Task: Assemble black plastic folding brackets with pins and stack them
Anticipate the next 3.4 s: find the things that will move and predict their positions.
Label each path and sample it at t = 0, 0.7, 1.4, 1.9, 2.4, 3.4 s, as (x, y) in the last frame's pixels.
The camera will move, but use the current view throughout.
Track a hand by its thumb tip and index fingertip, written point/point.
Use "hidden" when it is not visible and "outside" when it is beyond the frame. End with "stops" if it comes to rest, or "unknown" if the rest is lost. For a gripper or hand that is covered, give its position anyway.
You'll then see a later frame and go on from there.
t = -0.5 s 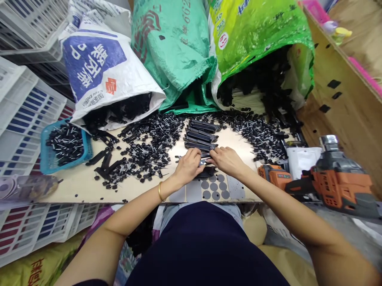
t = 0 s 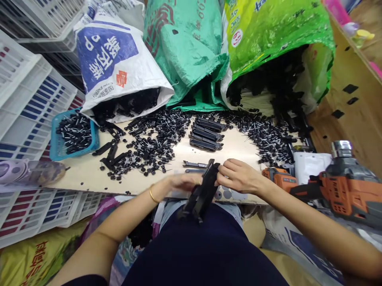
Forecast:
bunch of assembled black brackets: (202, 191) (206, 158) (203, 169) (195, 184) (180, 162) (198, 154)
bunch of assembled black brackets: (207, 133) (207, 133) (207, 133) (207, 133) (202, 139) (217, 152)
left hand: (207, 184)/(215, 189) (202, 166)/(202, 151) (193, 175)/(200, 160) (204, 177)/(203, 179) (178, 153)/(178, 152) (201, 160)/(200, 153)
right hand: (216, 178)/(222, 178) (211, 141)/(213, 158) (207, 159)/(216, 174) (224, 136)/(227, 142) (205, 139)/(212, 133) (210, 153)/(208, 151)

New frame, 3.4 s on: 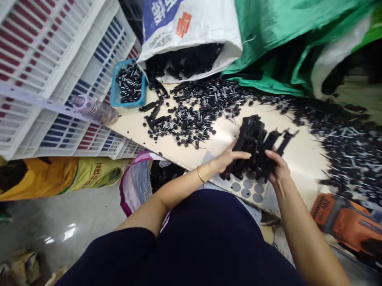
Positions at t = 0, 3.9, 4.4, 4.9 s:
left hand: (248, 155)/(248, 146) (207, 68)/(199, 61) (206, 67)/(198, 62) (206, 73)/(211, 70)

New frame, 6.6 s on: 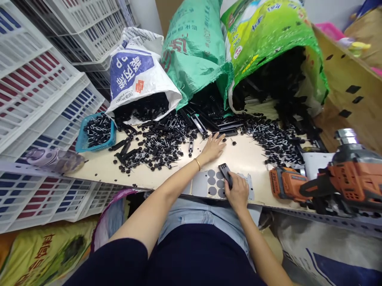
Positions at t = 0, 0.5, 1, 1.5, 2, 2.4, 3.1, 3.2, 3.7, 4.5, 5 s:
black plastic channel bar: (226, 175) (227, 174) (220, 185) (224, 178) (216, 174) (214, 174) (219, 175) (220, 175) (223, 177) (220, 182) (218, 180)
short black plastic link: (191, 147) (195, 147) (203, 164) (204, 164) (207, 168) (212, 159) (211, 163) (212, 163) (211, 162) (214, 167) (211, 162)
left hand: (222, 150)/(225, 144) (192, 151)/(192, 148) (199, 167)/(201, 164) (203, 166)/(205, 161) (208, 169)/(210, 163) (210, 162)/(214, 158) (210, 165)/(213, 161) (210, 165)/(212, 160) (211, 164)/(215, 161) stops
right hand: (226, 180)/(228, 172) (225, 176)/(228, 169) (222, 179)/(214, 172) (223, 166)/(230, 160) (215, 175)/(214, 162) (214, 177)/(211, 163) (216, 173)/(216, 160) (216, 173)/(216, 160) (215, 172)/(215, 159) (217, 174)/(218, 157) (215, 172)/(214, 156)

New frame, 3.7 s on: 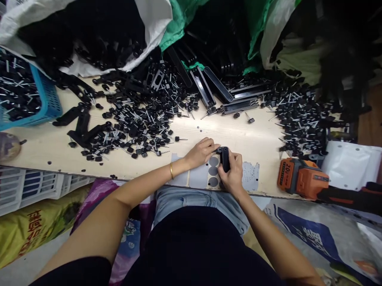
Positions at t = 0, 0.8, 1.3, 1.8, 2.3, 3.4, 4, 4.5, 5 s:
black plastic channel bar: (225, 159) (227, 159) (225, 158) (228, 158) (218, 153) (202, 156) (203, 145) (214, 153) (220, 164)
short black plastic link: (218, 150) (221, 158) (217, 151) (216, 146) (203, 143) (193, 177) (200, 168) (214, 181) (224, 196)
long black forked bracket arm: hidden hidden hidden hidden (285, 116) (223, 120) (244, 164) (246, 149) (253, 146)
left hand: (218, 153)/(223, 149) (222, 151)/(228, 145) (220, 150)/(224, 146) (218, 147)/(223, 140) (205, 144)/(208, 135) (201, 158)/(200, 154) (201, 150)/(202, 140) (216, 158)/(218, 147) (222, 169)/(225, 159)
right hand: (222, 164)/(224, 147) (223, 166)/(229, 145) (221, 163)/(223, 144) (274, 38)/(271, 47) (306, 124)/(302, 123) (231, 137)/(228, 129) (266, 154)/(257, 152) (232, 152)/(237, 156) (239, 150)/(242, 153)

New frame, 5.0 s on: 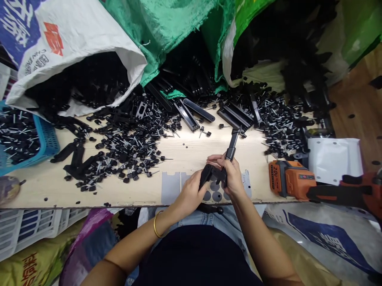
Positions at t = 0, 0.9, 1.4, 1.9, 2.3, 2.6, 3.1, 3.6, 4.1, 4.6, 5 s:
black plastic channel bar: (205, 176) (206, 182) (208, 188) (210, 188) (210, 170) (213, 168) (208, 166) (206, 166) (207, 166) (206, 165) (206, 161)
short black plastic link: (212, 209) (212, 215) (217, 221) (214, 219) (194, 188) (194, 184) (194, 176) (193, 174) (194, 177) (194, 175) (189, 167)
long black forked bracket arm: (229, 155) (226, 157) (226, 162) (231, 164) (235, 171) (234, 175) (234, 173) (240, 175) (239, 175) (241, 178) (241, 173)
black-headed metal pin: (222, 126) (222, 126) (222, 126) (222, 126) (222, 126) (222, 126) (231, 163) hidden hidden hidden hidden
black-headed metal pin: (207, 133) (207, 133) (207, 133) (207, 133) (207, 133) (207, 133) (210, 131) (186, 155) hidden hidden hidden
left hand: (208, 181)/(209, 170) (203, 191)/(206, 177) (205, 197)/(209, 183) (200, 195)/(207, 182) (205, 168)/(212, 167) (209, 167)/(219, 162) (207, 135)/(210, 136) (187, 152)/(184, 151) (192, 165)/(193, 164) (193, 166)/(192, 155) (193, 171)/(192, 153)
right hand: (218, 160)/(222, 163) (214, 164)/(218, 168) (213, 169)/(218, 172) (216, 170)/(220, 174) (225, 176)/(228, 186) (224, 132)/(222, 127) (235, 164)/(234, 160) (226, 170)/(221, 165) (226, 172)/(221, 166) (226, 178)/(223, 165) (229, 174)/(221, 163)

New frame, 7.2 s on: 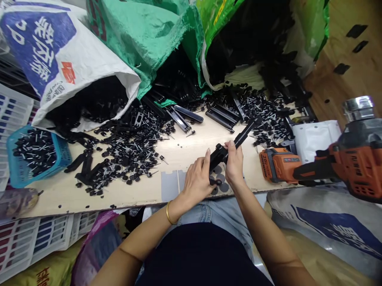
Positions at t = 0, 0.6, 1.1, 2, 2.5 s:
black plastic channel bar: (214, 159) (190, 174) (189, 166) (200, 184) (200, 165)
long black forked bracket arm: (238, 141) (217, 174) (209, 170) (224, 147) (221, 150)
left hand: (214, 176)/(207, 149) (193, 180)/(194, 171) (190, 170)/(198, 158) (198, 160)/(209, 183) (212, 183)/(205, 163)
right hand: (229, 143)/(223, 146) (229, 170)/(231, 169) (220, 172)/(222, 168) (217, 141)/(211, 153) (223, 134)/(215, 144)

